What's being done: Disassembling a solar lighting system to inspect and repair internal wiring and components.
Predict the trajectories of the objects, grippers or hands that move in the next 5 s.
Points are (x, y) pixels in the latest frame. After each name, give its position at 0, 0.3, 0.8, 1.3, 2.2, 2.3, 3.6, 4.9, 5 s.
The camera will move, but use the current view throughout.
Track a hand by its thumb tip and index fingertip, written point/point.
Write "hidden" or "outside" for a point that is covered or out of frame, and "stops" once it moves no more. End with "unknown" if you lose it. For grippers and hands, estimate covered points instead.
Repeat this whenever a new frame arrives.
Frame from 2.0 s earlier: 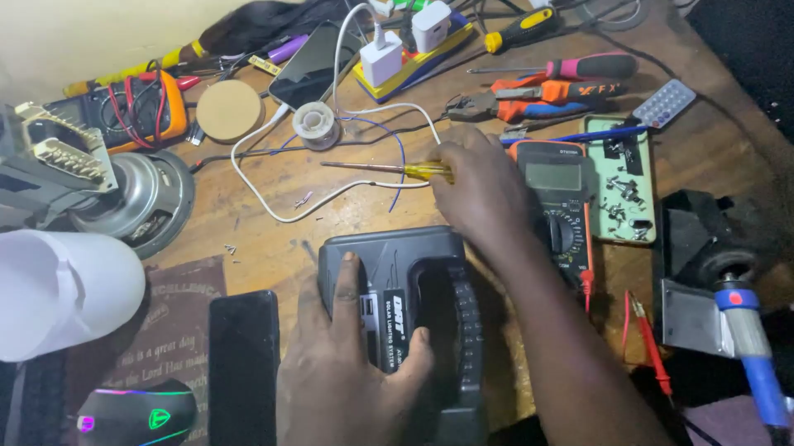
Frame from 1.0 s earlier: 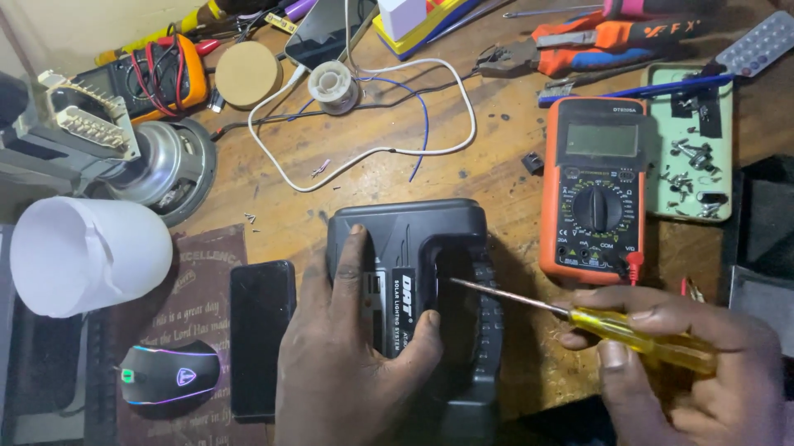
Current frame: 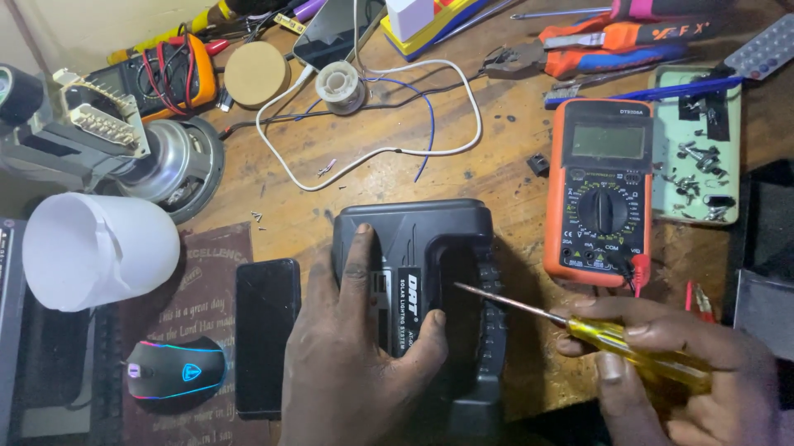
yellow-handled screwdriver: (578, 326) (573, 325) (582, 311) (564, 210) (518, 201) (518, 201) (645, 280) (584, 327) (586, 329)
right hand: (613, 352)/(646, 333) (607, 351)/(643, 335) (615, 334)/(646, 319) (583, 248)/(564, 236) (489, 327)/(461, 285) (488, 324)/(460, 285) (679, 307)/(711, 273) (587, 349)/(635, 337) (585, 346)/(639, 339)

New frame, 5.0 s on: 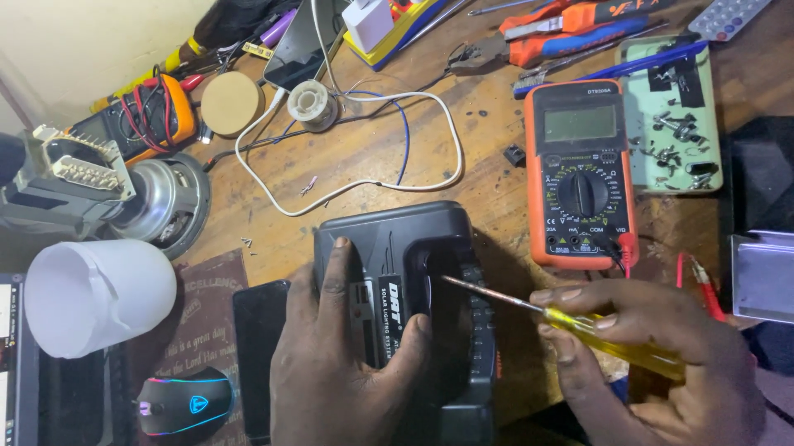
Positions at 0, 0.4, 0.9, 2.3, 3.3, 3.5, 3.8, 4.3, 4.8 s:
yellow-handled screwdriver: (558, 317) (555, 321) (550, 323) (620, 239) (440, 206) stops
black and orange solar lighting unit: (401, 316) (401, 316) (401, 316) (401, 306) (400, 316) (388, 342) (366, 362) (395, 376) (338, 401)
left hand: (419, 323)/(338, 240) (419, 325)/(338, 239) (419, 324)/(339, 239) (429, 322)/(344, 237) (375, 307)/(321, 231) (350, 343)/(298, 242) (304, 438)/(280, 273) (303, 306)/(333, 296) (254, 312)/(410, 278)
right hand: (559, 335)/(606, 321) (556, 335)/(598, 333) (551, 338)/(583, 340) (627, 273)/(634, 272) (460, 305)/(456, 316) (471, 339)/(456, 283) (445, 398)/(440, 273) outside/(428, 236) outside/(390, 238)

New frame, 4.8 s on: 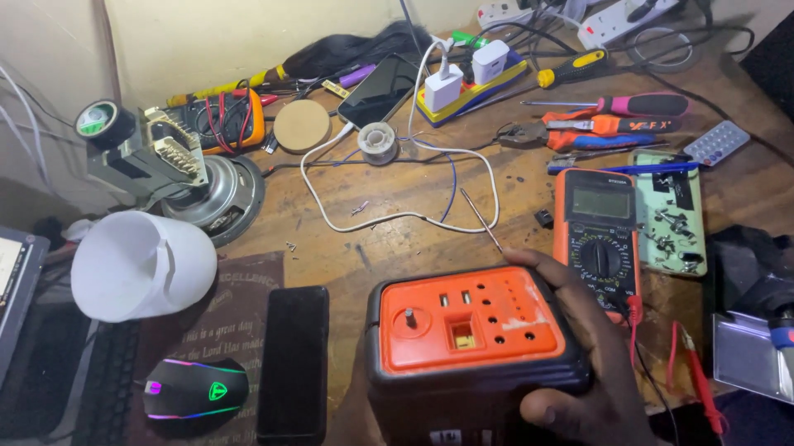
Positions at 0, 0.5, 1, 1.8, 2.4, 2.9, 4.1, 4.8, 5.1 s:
black and orange solar lighting unit: (471, 369) (496, 361) (471, 392) (483, 390) (494, 381) (468, 364) (442, 344) stops
left hand: (393, 292)/(532, 286) outside/(424, 293) outside/(394, 285) outside/(424, 304) outside/(421, 283) (423, 303)/(398, 256) (360, 351)/(366, 291) (358, 362)/(366, 309) (367, 344)/(364, 295)
right hand: (538, 408)/(507, 255) (573, 424)/(570, 269) outside/(466, 287) outside/(510, 299) (516, 308)/(505, 296) (505, 285)/(523, 223) (475, 404)/(475, 266) (465, 428)/(477, 287) (444, 413)/(456, 280)

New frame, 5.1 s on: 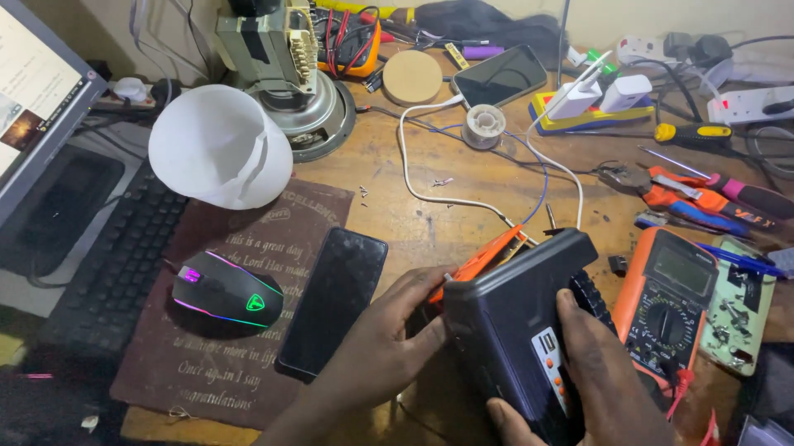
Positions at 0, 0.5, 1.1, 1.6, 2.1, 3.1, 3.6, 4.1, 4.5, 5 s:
black and orange solar lighting unit: (527, 341) (552, 339) (542, 341) (541, 337) (529, 338) (507, 312) (509, 290) (516, 285) (520, 292) (521, 298)
left hand: (455, 318)/(456, 269) (454, 312)/(466, 253) (444, 298)/(469, 268) (416, 275)/(438, 271) (430, 294)/(459, 259) (437, 269)/(457, 253) (462, 288)/(482, 269) (460, 274)/(474, 266) (457, 282)/(474, 270) (464, 286)/(472, 271)
right hand: (496, 411)/(567, 290) (544, 409)/(609, 286) (546, 410)/(605, 285) (544, 411)/(604, 283) (528, 418)/(582, 291) (600, 360)/(596, 305) (584, 268)/(559, 250) (566, 269)/(549, 272) (571, 270)/(556, 281) (591, 289)/(580, 283)

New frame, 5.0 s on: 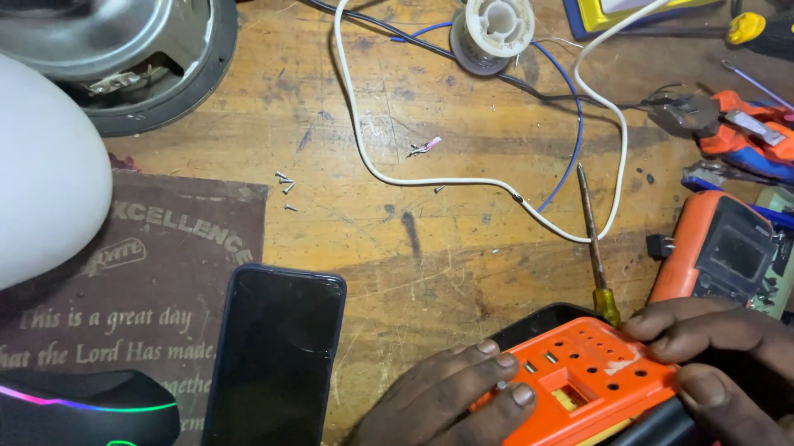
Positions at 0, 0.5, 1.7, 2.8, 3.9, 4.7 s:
black and orange solar lighting unit: (595, 406) (591, 399) outside outside (590, 430) (570, 437)
left hand: (510, 414)/(527, 393) (520, 442)/(507, 361) (463, 442)/(510, 412) outside/(513, 445) (433, 443)/(508, 431) outside/(503, 436)
right hand: (689, 364)/(660, 339) (671, 336)/(614, 316) outside/(599, 392) outside/(609, 435) (622, 422)/(610, 383) (586, 438)/(591, 403)

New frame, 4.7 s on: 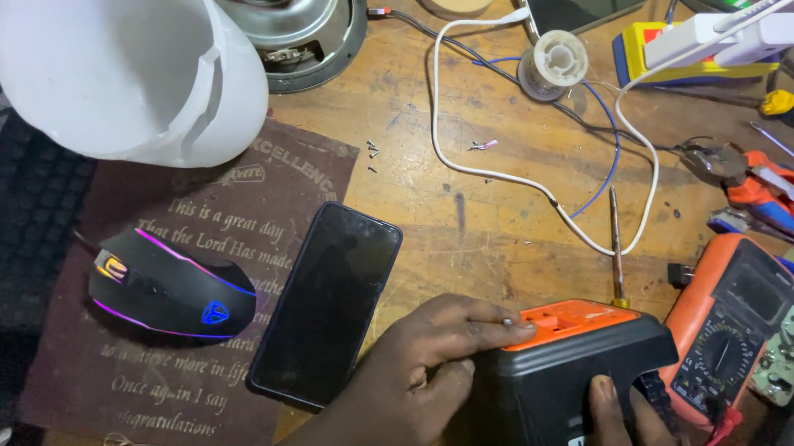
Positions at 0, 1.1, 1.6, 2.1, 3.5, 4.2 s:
black and orange solar lighting unit: (577, 384) outside outside outside outside outside
left hand: (454, 366)/(526, 335) (604, 407)/(599, 352) (610, 420)/(620, 357) outside/(644, 368) outside outside
right hand: (590, 418)/(600, 383) (663, 419)/(633, 355) outside/(689, 392) outside/(688, 425) outside/(698, 395) outside

